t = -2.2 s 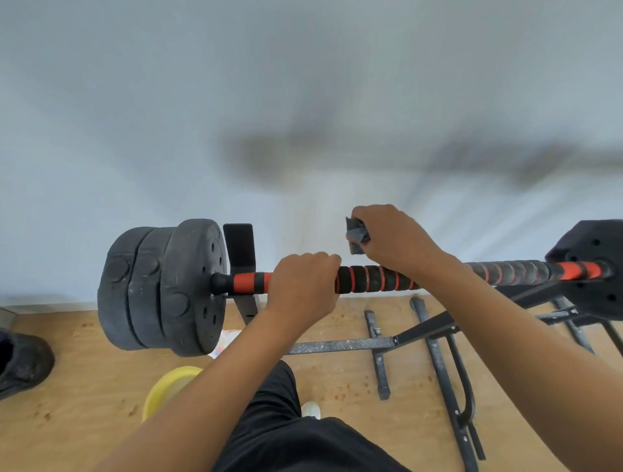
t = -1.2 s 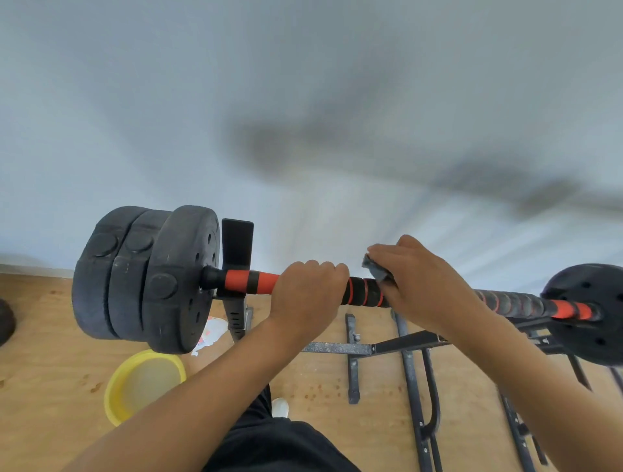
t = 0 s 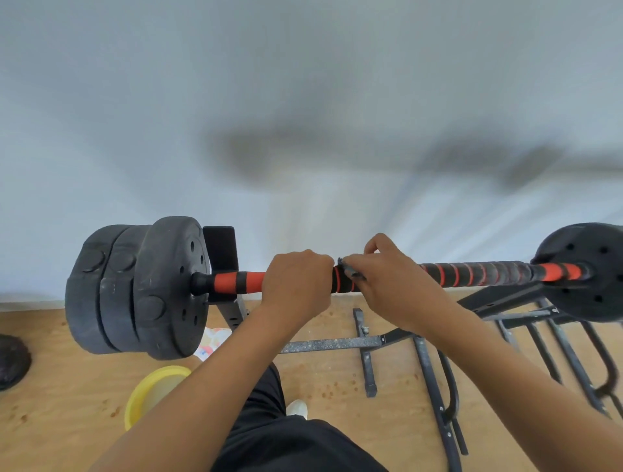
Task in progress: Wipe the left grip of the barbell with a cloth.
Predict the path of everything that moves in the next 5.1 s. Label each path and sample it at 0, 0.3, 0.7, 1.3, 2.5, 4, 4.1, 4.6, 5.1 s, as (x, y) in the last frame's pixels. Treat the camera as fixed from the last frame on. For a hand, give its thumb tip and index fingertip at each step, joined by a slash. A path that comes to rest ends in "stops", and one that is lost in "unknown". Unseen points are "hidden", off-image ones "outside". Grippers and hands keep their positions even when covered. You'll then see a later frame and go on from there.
gray-blue cloth: (349, 270) (368, 256) (350, 268) (350, 271) (356, 237) (356, 259) (355, 258) (360, 249) (356, 265)
left hand: (316, 273)/(320, 274) (326, 274)/(322, 267) (325, 265)/(323, 269) (323, 271)/(321, 270) (340, 290)/(317, 265) (327, 266)/(321, 265) (337, 279)/(323, 270) (344, 274)/(329, 260) (353, 290)/(326, 270)
right hand: (355, 268)/(351, 273) (371, 255)/(357, 246) (361, 270)/(352, 274) (370, 275)/(356, 275) (367, 236)/(355, 233) (374, 264)/(362, 264) (382, 270)/(363, 261) (372, 253)/(358, 248) (387, 281)/(364, 261)

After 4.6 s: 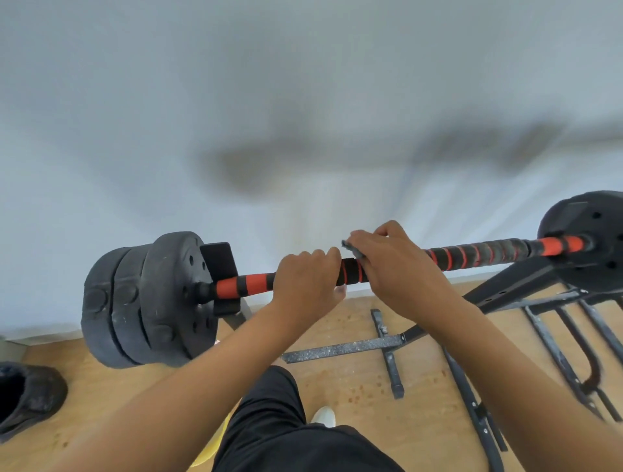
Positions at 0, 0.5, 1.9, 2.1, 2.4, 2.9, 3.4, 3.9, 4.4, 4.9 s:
gray-blue cloth: (353, 250) (352, 266) (388, 313) (391, 286) (379, 264) (374, 258) (369, 259) (367, 256) stops
black and red barbell with weight plates: (397, 266) (397, 263) (397, 264) (399, 263) (399, 264) (409, 272) (404, 277) (403, 277) (401, 275) (393, 277)
left hand: (343, 276)/(327, 264) (353, 291)/(324, 274) (330, 280)/(330, 268) (343, 286)/(336, 269) (345, 282)/(339, 273) (375, 301)/(353, 288) (342, 281)/(342, 286) (347, 279)/(342, 286) (345, 278)/(338, 284) (353, 291)/(343, 295)
right hand: (365, 253)/(351, 249) (385, 279)/(360, 261) (402, 293)/(383, 296) (388, 281)/(385, 282) (376, 260)/(378, 258) (373, 255)/(376, 255) (373, 257)/(377, 255) (370, 257)/(373, 252) (371, 255)/(370, 249) (370, 260)/(371, 254)

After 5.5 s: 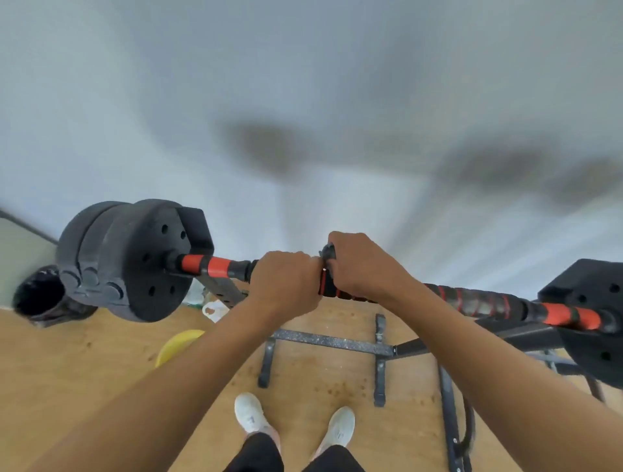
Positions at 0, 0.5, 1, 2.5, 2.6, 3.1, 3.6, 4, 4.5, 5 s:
gray-blue cloth: (328, 254) (366, 239) (347, 270) (350, 268) (349, 273) (345, 288) (349, 309) (374, 289) (365, 259) (366, 262)
black and red barbell with weight plates: (378, 287) (373, 284) (375, 284) (379, 275) (379, 276) (378, 273) (377, 272) (376, 272) (377, 282) (384, 286)
left hand: (311, 275)/(304, 279) (320, 278)/(314, 276) (320, 273)/(318, 273) (333, 297)/(318, 286) (335, 295)/(317, 286) (330, 283)/(322, 286) (339, 283)/(331, 276) (351, 289)/(334, 283) (348, 277)/(333, 273) (339, 278)/(332, 282)
right hand: (333, 260)/(332, 256) (362, 236)/(368, 240) (359, 274)/(346, 264) (363, 273)/(355, 254) (364, 276)/(356, 257) (359, 293)/(356, 258) (352, 326)/(350, 279) (375, 297)/(374, 276) (375, 262)/(371, 251) (374, 264)/(375, 254)

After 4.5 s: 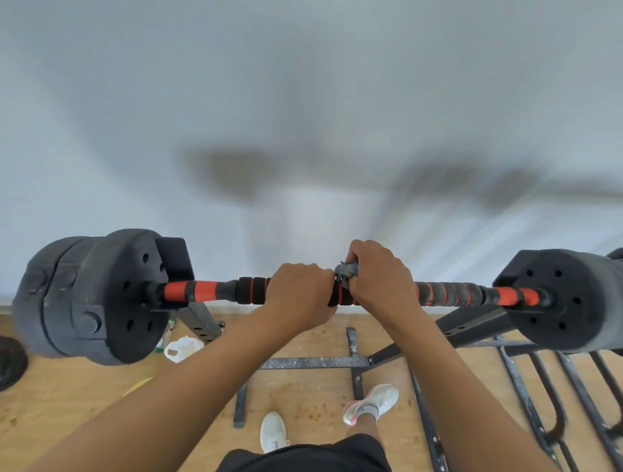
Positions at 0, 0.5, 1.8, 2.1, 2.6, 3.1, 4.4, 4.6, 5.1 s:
gray-blue cloth: (347, 271) (347, 273) (350, 287) (347, 283) (378, 262) (393, 255) (423, 281) (431, 295) (407, 328)
left hand: (331, 290)/(317, 289) (323, 292)/(318, 297) (336, 298)/(332, 291) (337, 294)/(321, 297) (367, 309)/(340, 288) (380, 243)/(375, 238) (421, 266)/(415, 253) (436, 276)/(428, 264) (407, 287)/(400, 286)
right hand: (355, 273)/(351, 263) (355, 274)/(354, 265) (358, 279)/(362, 271) (356, 280)/(357, 270) (378, 229)/(370, 238) (384, 251)/(394, 244) (454, 275)/(449, 264) (456, 242)/(430, 239) (396, 296)/(388, 302)

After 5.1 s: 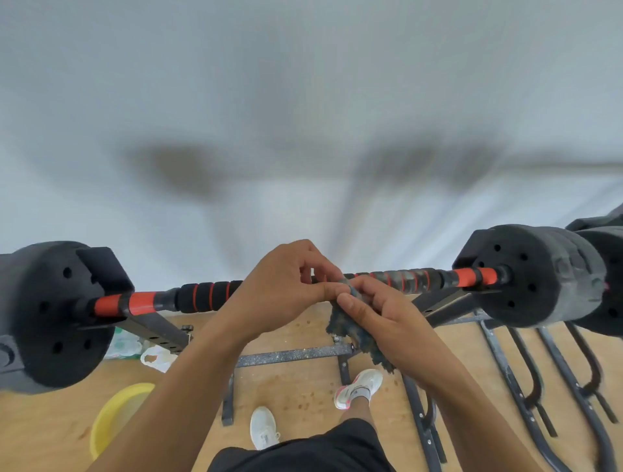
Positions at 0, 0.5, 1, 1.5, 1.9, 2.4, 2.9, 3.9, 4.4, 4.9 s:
gray-blue cloth: (352, 326) (343, 346) (346, 264) (324, 277) (322, 263) (322, 263) (324, 264) (323, 281) (324, 267) (319, 261)
left hand: (351, 283)/(345, 282) (325, 316)/(328, 305) (323, 307)/(319, 270) (308, 286)/(294, 284) (295, 287)/(291, 287) (303, 279)/(294, 278) (301, 285)/(291, 282) (302, 291)/(292, 287) (309, 283)/(299, 280) (307, 276)/(297, 275)
right hand: (340, 293)/(334, 299) (324, 299)/(304, 337) (331, 264)/(330, 262) (324, 275)/(327, 276) (318, 257)/(329, 274) (321, 259)/(326, 274) (318, 262)/(322, 275) (331, 285)/(331, 287) (323, 264)/(331, 274) (322, 260)/(326, 267)

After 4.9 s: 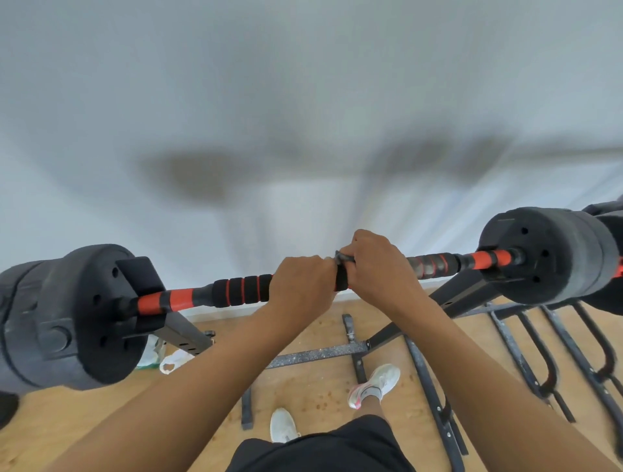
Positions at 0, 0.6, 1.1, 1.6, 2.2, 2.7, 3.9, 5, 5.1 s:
gray-blue cloth: (344, 258) (337, 267) (357, 258) (344, 275) (359, 251) (356, 268) (370, 269) (362, 260) (360, 257)
left hand: (331, 274)/(321, 274) (332, 274)/(313, 284) (334, 281)/(320, 274) (353, 305)/(326, 294) (334, 282)/(330, 282) (344, 285)/(335, 276) (342, 280)/(335, 277) (344, 279)/(330, 279) (356, 300)/(331, 291)
right hand: (346, 257)/(351, 264) (347, 270)/(348, 276) (354, 258)/(351, 250) (371, 296)/(346, 268) (361, 247)/(359, 252) (386, 284)/(365, 268) (364, 265)/(372, 269) (366, 259)/(366, 261) (364, 257)/(364, 259)

